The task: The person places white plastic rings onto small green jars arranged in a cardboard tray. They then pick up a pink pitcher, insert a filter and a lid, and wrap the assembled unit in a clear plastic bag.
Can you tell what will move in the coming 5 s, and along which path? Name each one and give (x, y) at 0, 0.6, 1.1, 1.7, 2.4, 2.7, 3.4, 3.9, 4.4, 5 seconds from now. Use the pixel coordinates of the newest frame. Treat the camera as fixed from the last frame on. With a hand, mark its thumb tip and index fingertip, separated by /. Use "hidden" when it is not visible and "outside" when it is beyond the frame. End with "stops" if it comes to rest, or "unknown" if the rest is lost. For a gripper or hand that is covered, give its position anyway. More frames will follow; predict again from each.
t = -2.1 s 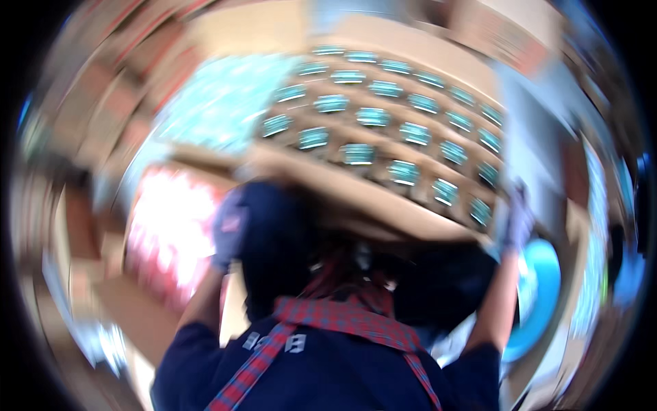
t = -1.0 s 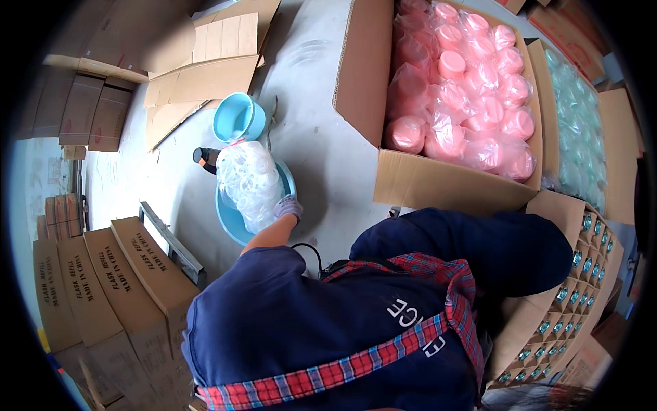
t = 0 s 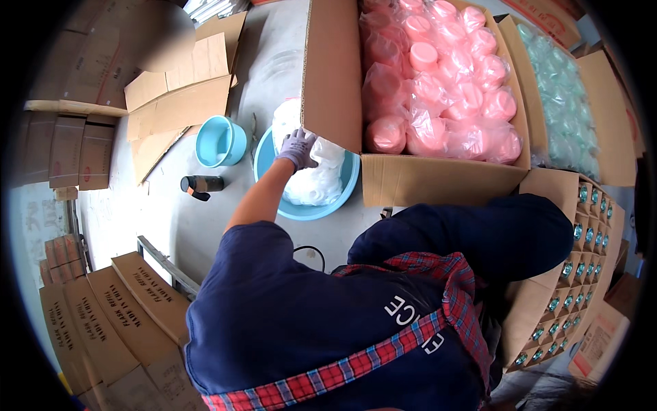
clear bag of white rings: (308, 162) (307, 158) (306, 160) (314, 168) (312, 166) (312, 169) (360, 208) (360, 208) hidden hidden
bunch of white plastic rings: hidden hidden hidden hidden hidden hidden (279, 146) (503, 216) (604, 298) (575, 307)
white plastic ring: hidden hidden hidden hidden hidden hidden hidden hidden (560, 349) (531, 338)
left hand: (313, 164)/(314, 136) (328, 162)/(316, 137) (327, 145)/(320, 140) (305, 157)/(297, 137) (330, 157)/(323, 140) (315, 143)/(314, 141) (268, 139)/(278, 131) (506, 232)/(534, 218) (613, 288)/(611, 300) (566, 317)/(575, 310)
right hand: (484, 321)/(486, 323) (484, 327)/(483, 327) (484, 325)/(485, 323) (483, 326)/(484, 324) (484, 322)/(483, 323) (484, 323)/(483, 324) (480, 323)/(482, 319) (512, 323)/(522, 312) (553, 349)/(558, 344) (530, 341)/(529, 341)

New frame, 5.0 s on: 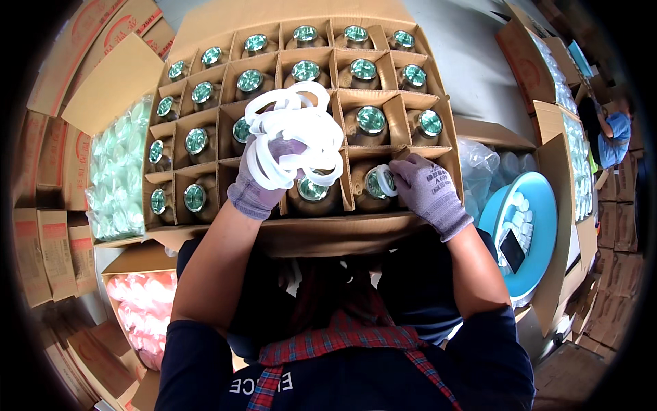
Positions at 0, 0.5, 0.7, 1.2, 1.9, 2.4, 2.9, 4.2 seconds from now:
bunch of white plastic rings: (294, 137) (295, 144) (294, 144) (305, 154) (315, 161) (299, 158) (298, 164) (318, 171)
white plastic ring: hidden hidden hidden hidden (333, 119) (322, 114) (331, 125) (369, 118)
left hand: (316, 159)/(305, 117) (310, 164)/(302, 125) (304, 151)/(301, 117) (308, 157)/(310, 124) (312, 159)/(333, 124) (316, 181)/(318, 142) (309, 172)/(320, 142) (336, 201)/(344, 144)
right hand: (393, 176)/(396, 169) (385, 197)/(387, 181) (384, 201)/(382, 185) (384, 199)/(371, 173) (349, 130)/(341, 124) (350, 152)/(334, 128) (351, 144)/(349, 132) (368, 130)/(351, 119)

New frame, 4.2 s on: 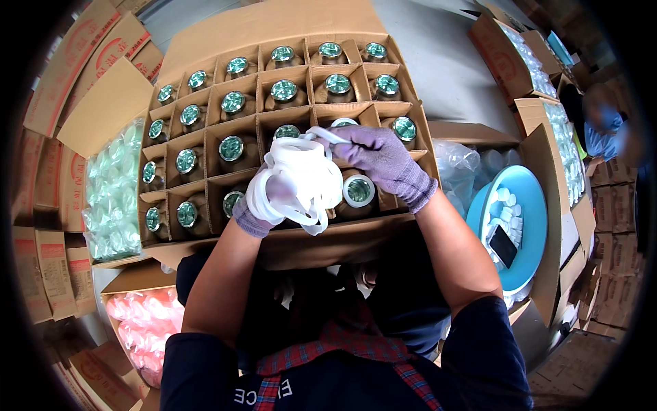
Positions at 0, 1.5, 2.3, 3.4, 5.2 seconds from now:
bunch of white plastic rings: (298, 182) (331, 183) (318, 177) (301, 172) (222, 149)
white plastic ring: (328, 137) (361, 114) (405, 128) stops
white plastic ring: hidden hidden (328, 134) (423, 158) (416, 181)
left hand: (316, 209)/(321, 156) (339, 186)/(338, 147) (335, 191)/(331, 159) (317, 188)/(315, 165) (234, 158)/(215, 129)
right hand: (342, 141)/(327, 132) (370, 125)/(366, 121) (348, 164)/(343, 141) (428, 168)/(430, 161) (297, 187)/(296, 182)

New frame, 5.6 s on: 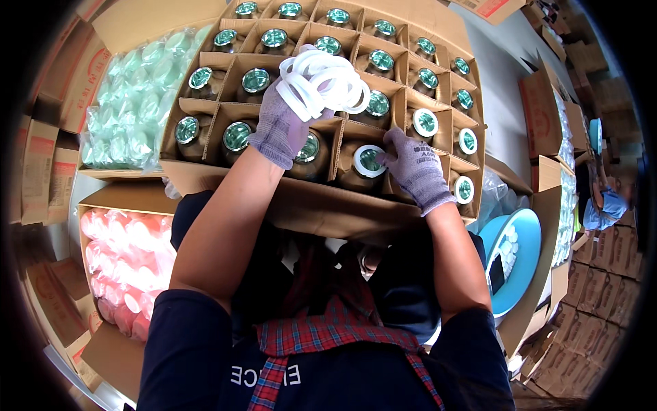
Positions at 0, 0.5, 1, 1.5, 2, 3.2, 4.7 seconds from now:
bunch of white plastic rings: (321, 85) (338, 93) (338, 67) (331, 36) (341, 39) (360, 59) (392, 114)
white plastic ring: hidden hidden (389, 90) (376, 101) stops
left hand: (337, 102)/(324, 62) (351, 122)/(342, 74) (325, 53)/(330, 46) (321, 35)/(321, 18) (310, 27)/(325, 19) (371, 78)/(361, 38) (394, 122)/(404, 100)
right hand: (381, 157)/(389, 144) (392, 131)/(400, 116) (402, 87)/(397, 81) (391, 117)/(384, 104) (378, 126)/(374, 112) (372, 181)/(359, 144) (441, 97)/(448, 62)

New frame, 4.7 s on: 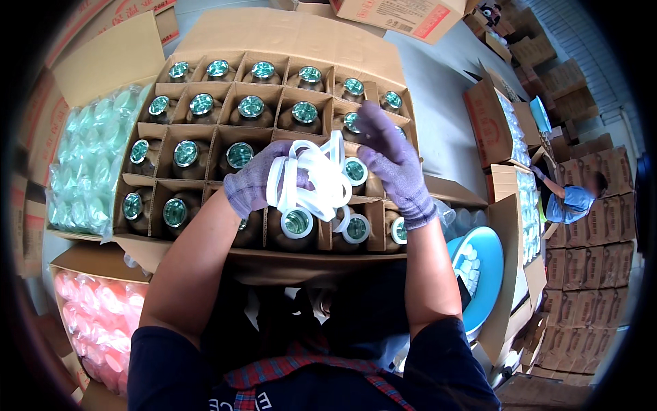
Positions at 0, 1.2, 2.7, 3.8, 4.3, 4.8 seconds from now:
bunch of white plastic rings: (310, 178) (283, 112) (320, 161) (291, 128) (292, 126) (263, 109)
white plastic ring: (342, 218) (355, 250) (355, 250) (355, 250) (355, 250) (348, 226)
left hand: (311, 187)/(322, 159) (291, 129)/(283, 93) (329, 160)/(332, 133) (292, 122)/(298, 103) (301, 123)/(306, 101) (281, 115)/(284, 93)
right hand: (360, 150)/(367, 109) (364, 130)/(361, 120) (348, 169)/(346, 156) (412, 133)/(415, 132) (392, 141)/(396, 133) (357, 234)/(349, 216)

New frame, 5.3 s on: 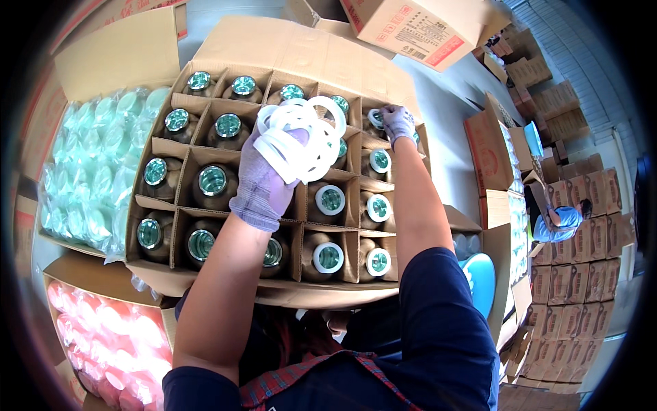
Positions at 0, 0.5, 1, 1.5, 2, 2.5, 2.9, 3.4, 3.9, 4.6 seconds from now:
bunch of white plastic rings: (300, 139) (312, 139) (314, 143) (279, 130) (281, 127) (296, 135) (299, 132) (290, 132) (264, 126) (338, 182)
white plastic ring: hidden hidden hidden hidden hidden (320, 123) (323, 124) (335, 143) (327, 143) (379, 164)
left hand: (304, 135)/(299, 109) (316, 133)/(317, 116) (332, 143)/(323, 119) (267, 117)/(273, 110) (269, 117)/(272, 106) (284, 117)/(288, 106) (275, 117)/(279, 104) (268, 116)/(274, 107) (279, 149)/(280, 122) (342, 202)/(353, 180)
right hand: (381, 108)/(386, 110) (388, 116)/(391, 114) (352, 119)/(338, 108) (335, 98)/(334, 92) (344, 115)/(340, 106) (331, 132)/(323, 121) (354, 109)/(344, 113) (335, 157)/(336, 150) (322, 153)/(320, 133) (382, 169)/(366, 158)

